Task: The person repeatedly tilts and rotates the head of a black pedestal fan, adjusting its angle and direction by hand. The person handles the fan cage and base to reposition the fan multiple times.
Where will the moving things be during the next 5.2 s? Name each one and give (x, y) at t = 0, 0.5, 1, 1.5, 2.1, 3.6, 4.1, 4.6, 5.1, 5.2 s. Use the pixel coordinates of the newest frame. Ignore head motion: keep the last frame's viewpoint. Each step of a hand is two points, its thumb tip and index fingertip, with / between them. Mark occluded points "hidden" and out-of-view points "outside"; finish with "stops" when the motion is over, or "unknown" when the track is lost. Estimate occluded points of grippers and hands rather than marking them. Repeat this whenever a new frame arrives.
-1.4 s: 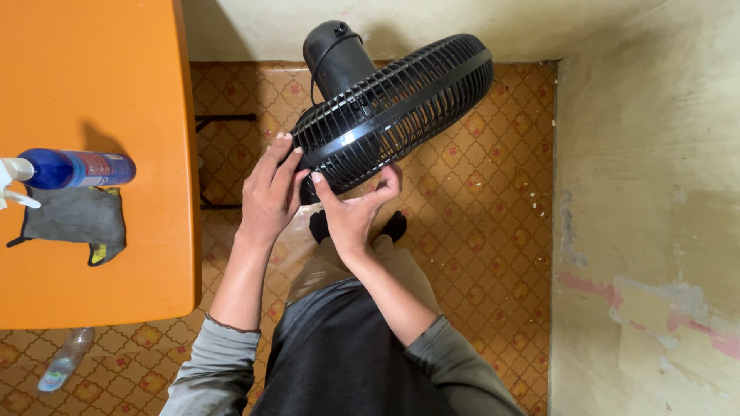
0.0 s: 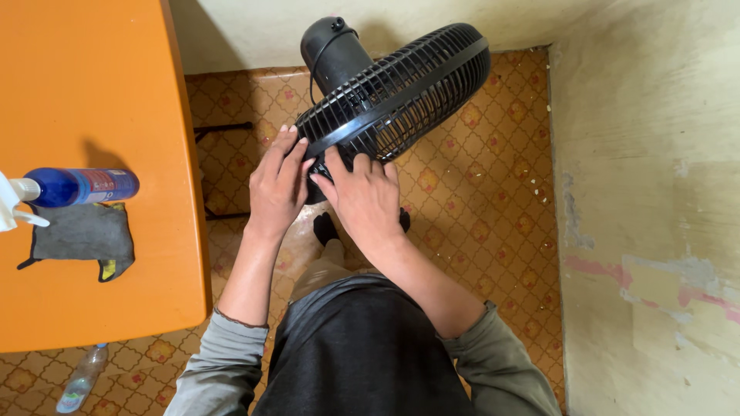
black pedestal fan: (379, 102) (379, 102) (380, 99) (377, 99) (382, 89) (401, 84) (394, 99) (401, 95) (407, 74) (406, 76)
left hand: (310, 159)/(303, 141) (307, 158)/(302, 140) (308, 157)/(301, 139) (308, 157)/(302, 140) (302, 152)/(300, 134) (330, 182)/(332, 197) (316, 189)/(313, 212) (354, 173)/(343, 183) (436, 140)/(395, 103) (445, 138)/(405, 93)
right hand: (318, 175)/(332, 149) (314, 171)/(332, 148) (318, 167)/(331, 149) (315, 161)/(332, 155) (316, 162)/(334, 157) (342, 174)/(356, 158) (426, 126)/(461, 90) (445, 107)/(469, 85) (439, 102)/(470, 86) (435, 102)/(468, 86)

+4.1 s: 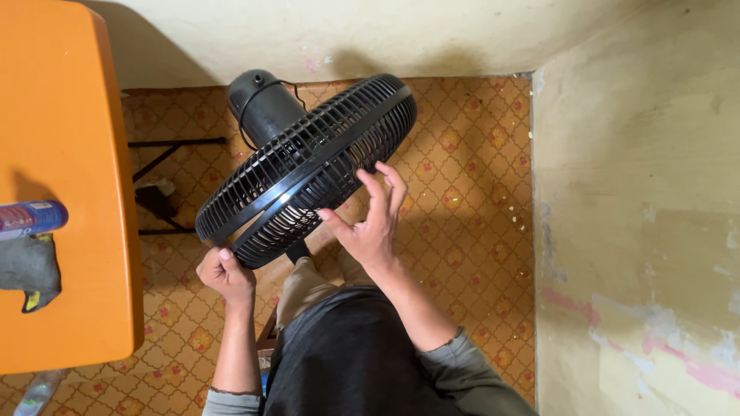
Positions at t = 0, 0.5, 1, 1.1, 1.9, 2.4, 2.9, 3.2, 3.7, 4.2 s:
black pedestal fan: (306, 164) (311, 163) (309, 149) (307, 151) (305, 151) (304, 146) (302, 144) (301, 147) (306, 135) (305, 138)
left hand: (224, 249)/(228, 267) (258, 241)/(253, 244) (337, 218)/(287, 183) (345, 218)/(297, 175) (331, 192)/(304, 174) (382, 169)/(339, 126) (385, 156)/(358, 111) (376, 152)/(360, 118) (381, 167)/(369, 114) (391, 160)/(365, 115)
right hand: (324, 205)/(363, 170) (350, 183)/(379, 160) (348, 174)/(382, 160) (345, 174)/(380, 160) (397, 136)/(409, 122) (385, 135)/(402, 123) (376, 136)/(399, 126) (371, 137)/(397, 128) (395, 127)/(411, 94) (385, 122)/(382, 94)

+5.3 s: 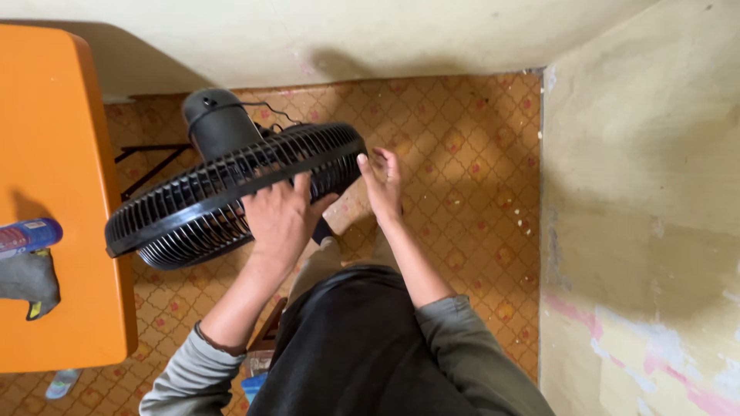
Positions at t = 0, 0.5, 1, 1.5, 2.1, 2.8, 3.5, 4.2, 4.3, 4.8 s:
black pedestal fan: (237, 185) (237, 183) (237, 179) (241, 178) (236, 181) (235, 181) (227, 172) stops
left hand: (334, 199)/(306, 158) (320, 166)/(306, 156) (323, 159)/(308, 157) (317, 189)/(308, 193) (311, 159)/(323, 129) (306, 152)/(311, 123) stops
right hand: (362, 156)/(371, 146) (357, 155)/(361, 160) (356, 155)/(359, 163) (355, 153)/(362, 159) (358, 155)/(365, 156) (345, 141)/(345, 146) (343, 146)/(343, 153) stops

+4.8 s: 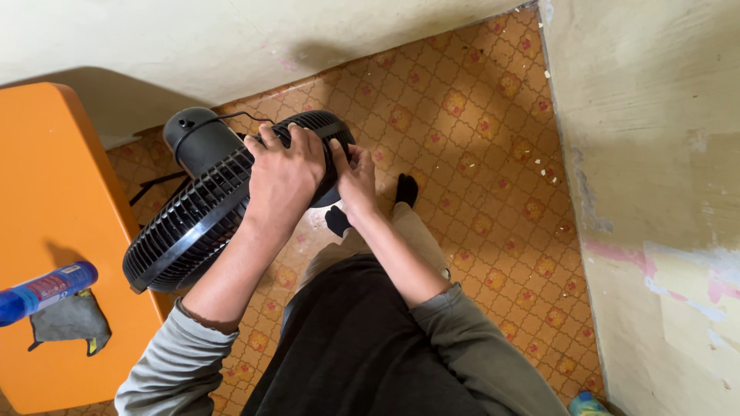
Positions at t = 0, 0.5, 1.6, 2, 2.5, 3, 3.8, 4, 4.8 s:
black pedestal fan: (231, 194) (237, 197) (238, 192) (247, 200) (255, 204) (262, 213) (246, 208) (240, 201) (238, 211)
left hand: (303, 155)/(298, 131) (298, 155)/(297, 140) (311, 172)/(313, 153) (239, 278)/(200, 282) (256, 267)/(194, 291) (265, 286)/(233, 287) (344, 178)/(283, 198) (346, 163)/(295, 176) (348, 178)/(302, 153)
right hand: (337, 144)/(341, 149) (321, 162)/(338, 167) (313, 167)/(352, 145) (319, 165)/(357, 147) (358, 129)/(364, 111) (348, 123)/(348, 114) (349, 117)/(354, 117) (351, 120)/(359, 120) (346, 127)/(347, 111)

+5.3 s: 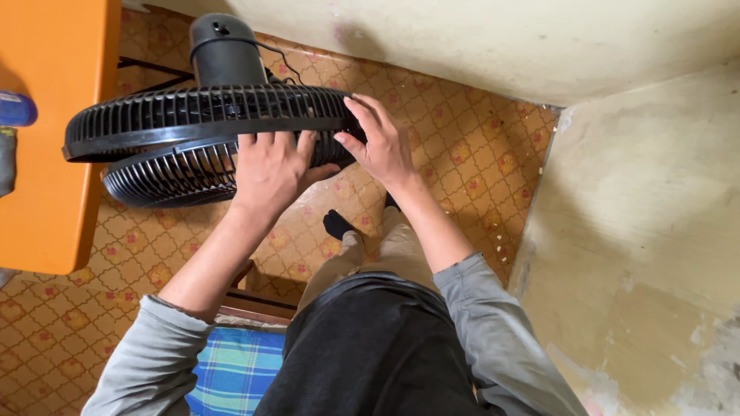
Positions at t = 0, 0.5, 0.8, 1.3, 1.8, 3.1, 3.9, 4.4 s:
left hand: (334, 169)/(314, 114) (337, 167)/(318, 116) (335, 164)/(316, 113) (332, 167)/(314, 113) (328, 170)/(307, 124) (322, 174)/(305, 130) (332, 177)/(301, 140) (314, 169)/(287, 157)
right hand: (336, 134)/(351, 99) (334, 131)/(349, 96) (337, 127)/(345, 99) (340, 126)/(346, 98) (349, 125)/(346, 99) (351, 135)/(356, 116) (354, 148)/(365, 134) (361, 150)/(379, 131)

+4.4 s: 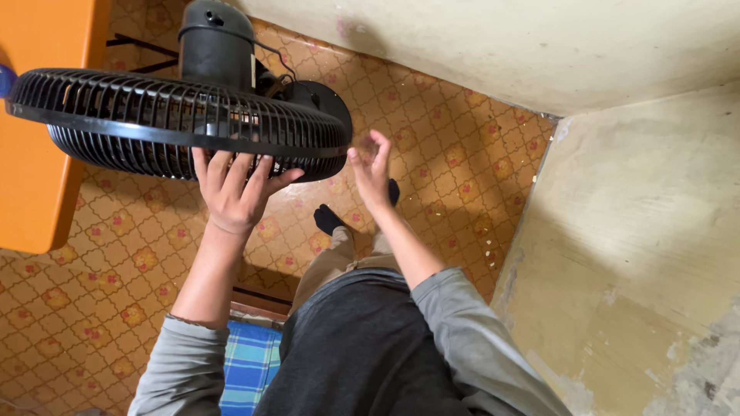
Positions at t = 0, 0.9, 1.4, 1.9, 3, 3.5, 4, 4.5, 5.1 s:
black pedestal fan: (191, 116) (188, 115) (189, 115) (183, 115) (178, 110) (185, 107) (179, 125) (166, 122) (173, 118)
left hand: (298, 168)/(270, 154) (315, 184)/(321, 177) (277, 188)/(328, 163) (270, 190)/(320, 173) (275, 188)/(327, 162) (247, 192)/(290, 161) (244, 209)/(271, 173) (281, 196)/(277, 195) (331, 179)/(277, 186)
right hand: (350, 150)/(370, 132) (346, 161)/(349, 149) (358, 164)/(355, 145) (355, 165)/(350, 149) (340, 158)/(333, 139) (342, 156)/(337, 135) (345, 156)/(338, 137) (343, 159)/(337, 140) (343, 156)/(342, 135)

